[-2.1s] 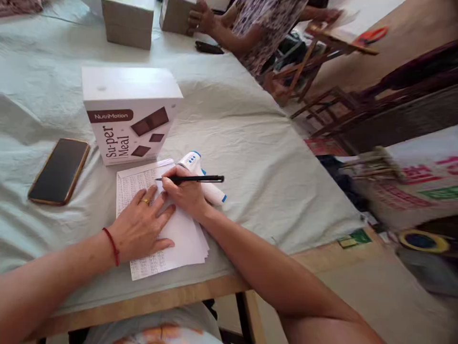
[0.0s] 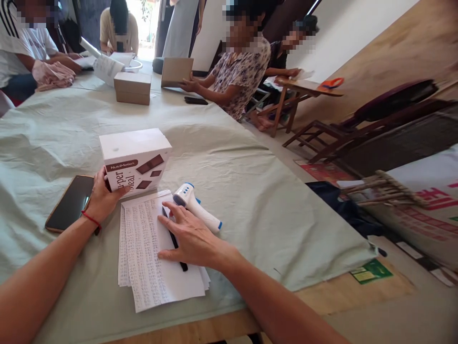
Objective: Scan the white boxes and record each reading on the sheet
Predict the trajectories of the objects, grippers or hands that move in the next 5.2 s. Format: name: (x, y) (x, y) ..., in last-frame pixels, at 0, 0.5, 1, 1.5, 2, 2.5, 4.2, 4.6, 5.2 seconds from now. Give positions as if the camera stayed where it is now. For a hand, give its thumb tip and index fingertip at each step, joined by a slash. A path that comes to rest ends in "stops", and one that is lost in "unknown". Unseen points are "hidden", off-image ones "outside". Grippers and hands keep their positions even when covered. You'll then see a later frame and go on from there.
white NutriMotion Super Meal box: (135, 165) (143, 176) (142, 173) (143, 172) (142, 172) (142, 172) (134, 168) (133, 167) (132, 164)
black pen: (175, 239) (175, 239) (175, 239) (175, 239) (175, 239) (175, 239) (175, 239) (170, 240) (194, 213)
white and blue infrared thermometer: (198, 207) (198, 207) (197, 204) (169, 222) (169, 221) (168, 222) (198, 210) stops
left hand: (132, 185)/(116, 170) (134, 189)/(123, 182) (136, 187)/(124, 182) (137, 187)/(124, 183) (138, 188)/(124, 183) (138, 188)/(124, 182) (133, 185)/(117, 178) unknown
right hand: (159, 255)/(158, 221) (160, 255)/(160, 225) (193, 211)/(197, 208) (162, 226)/(161, 229) (162, 222)/(159, 226) (162, 224)/(159, 224) (164, 226)/(158, 214) (169, 227)/(152, 219) (169, 211)/(164, 209)

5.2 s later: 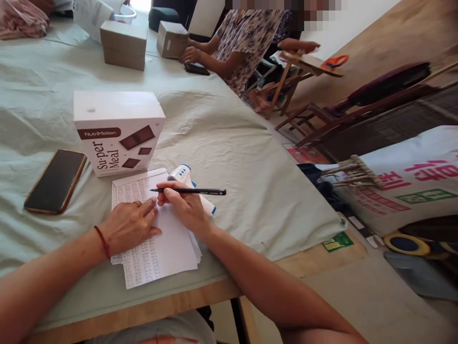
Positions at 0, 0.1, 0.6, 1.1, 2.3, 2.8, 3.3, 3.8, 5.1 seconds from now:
black pen: (189, 191) (185, 189) (183, 186) (181, 188) (180, 188) (182, 188) (182, 188) (184, 187) (173, 209)
left hand: (160, 228)/(154, 215) (160, 232)/(154, 213) (162, 235)/(151, 211) (161, 235)/(151, 209) (160, 235)/(150, 208) (160, 234)/(150, 209) (159, 233)/(151, 208) (159, 233)/(151, 209) (118, 163)/(98, 149)
right hand: (163, 189)/(157, 188) (157, 192)/(154, 189) (160, 188)/(162, 191) (157, 190)/(159, 193) (158, 190)/(160, 193) (158, 190)/(161, 193) (160, 190)/(162, 193) (161, 189)/(163, 192) (147, 250)/(142, 205)

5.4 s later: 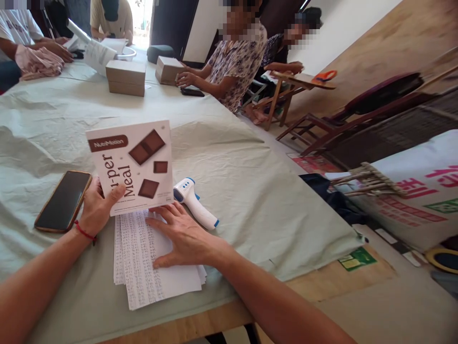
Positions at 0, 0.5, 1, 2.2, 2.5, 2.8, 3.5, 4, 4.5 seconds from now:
white NutriMotion Super Meal box: (133, 167) (138, 171) (139, 169) (139, 170) (138, 168) (137, 167) (129, 159) stops
black pen: (175, 227) (175, 227) (175, 227) (175, 227) (175, 227) (175, 227) (175, 227) (178, 223) (198, 211)
white and blue infrared thermometer: (195, 204) (193, 201) (172, 214) (177, 217) (202, 198) (207, 195) (189, 198) (194, 202) (194, 202)
left hand: (125, 184)/(116, 178) (132, 186)/(121, 180) (133, 187)/(123, 180) (134, 190)/(122, 181) (134, 188)/(121, 179) (133, 187)/(121, 178) (128, 185)/(112, 173) (115, 181)/(90, 159) (156, 241)/(149, 231)
right hand: (151, 269)/(144, 223) (192, 208)/(197, 203) (163, 223)/(162, 223) (165, 224)/(165, 219) (187, 203)/(187, 200) (193, 199)/(192, 197) (181, 202)/(179, 194) (174, 211)/(158, 204) (175, 198)/(163, 198)

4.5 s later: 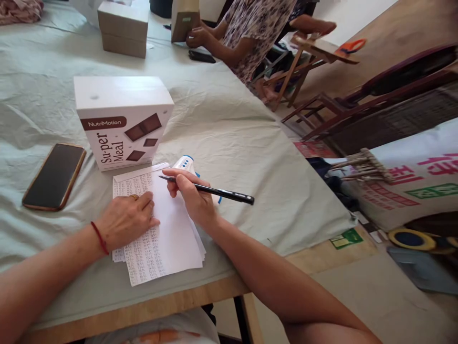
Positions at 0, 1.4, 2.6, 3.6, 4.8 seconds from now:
black pen: (206, 189) (184, 186) (189, 185) (191, 185) (168, 207)
left hand: (154, 220)/(146, 210) (160, 227)/(151, 206) (158, 225)/(151, 206) (158, 224)/(151, 206) (145, 178)/(133, 159)
right hand: (179, 174)/(164, 176) (160, 187)/(164, 191) (163, 187)/(167, 190) (165, 186)/(169, 190) (159, 204)/(154, 187)

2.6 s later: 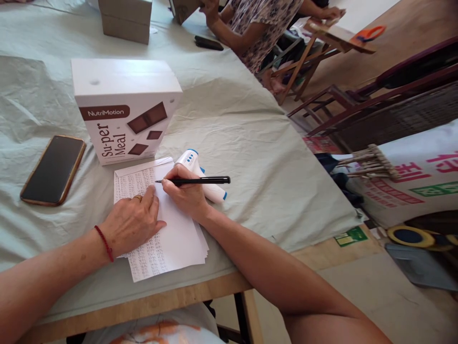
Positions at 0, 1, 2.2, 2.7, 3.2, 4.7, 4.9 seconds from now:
white NutriMotion Super Meal box: (126, 112) (126, 112) (126, 112) (126, 114) (133, 121) (132, 125) (134, 125)
black pen: (194, 181) (195, 180) (170, 203) (164, 208) stops
white and blue infrared thermometer: (201, 177) (201, 177) (201, 177) (201, 177) (201, 177) (166, 181) (167, 181)
left hand: (159, 220)/(153, 202) (159, 220)/(152, 201) (147, 172)/(134, 152) (122, 155)/(100, 137) (120, 145)/(113, 142) (128, 151)/(116, 144) (132, 156)/(115, 145)
right hand: (166, 182)/(170, 186) (168, 181)/(172, 185) (161, 199)/(155, 182) (152, 239)/(149, 177) (153, 236)/(151, 179) (156, 184)/(161, 191) (156, 186)/(161, 192)

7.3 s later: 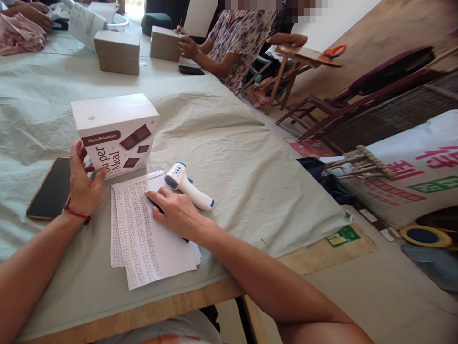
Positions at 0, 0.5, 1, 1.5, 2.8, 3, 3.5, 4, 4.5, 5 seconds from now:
black pen: (161, 211) (162, 202) (183, 193) (182, 196) (178, 199) (178, 198) (178, 197) stops
left hand: (112, 168)/(88, 140) (143, 206)/(143, 202) (157, 244)/(152, 208) (163, 242)/(152, 209) stops
right hand: (155, 207)/(145, 198) (154, 191)/(158, 180) (158, 187)/(153, 191) (157, 195)/(159, 198) stops

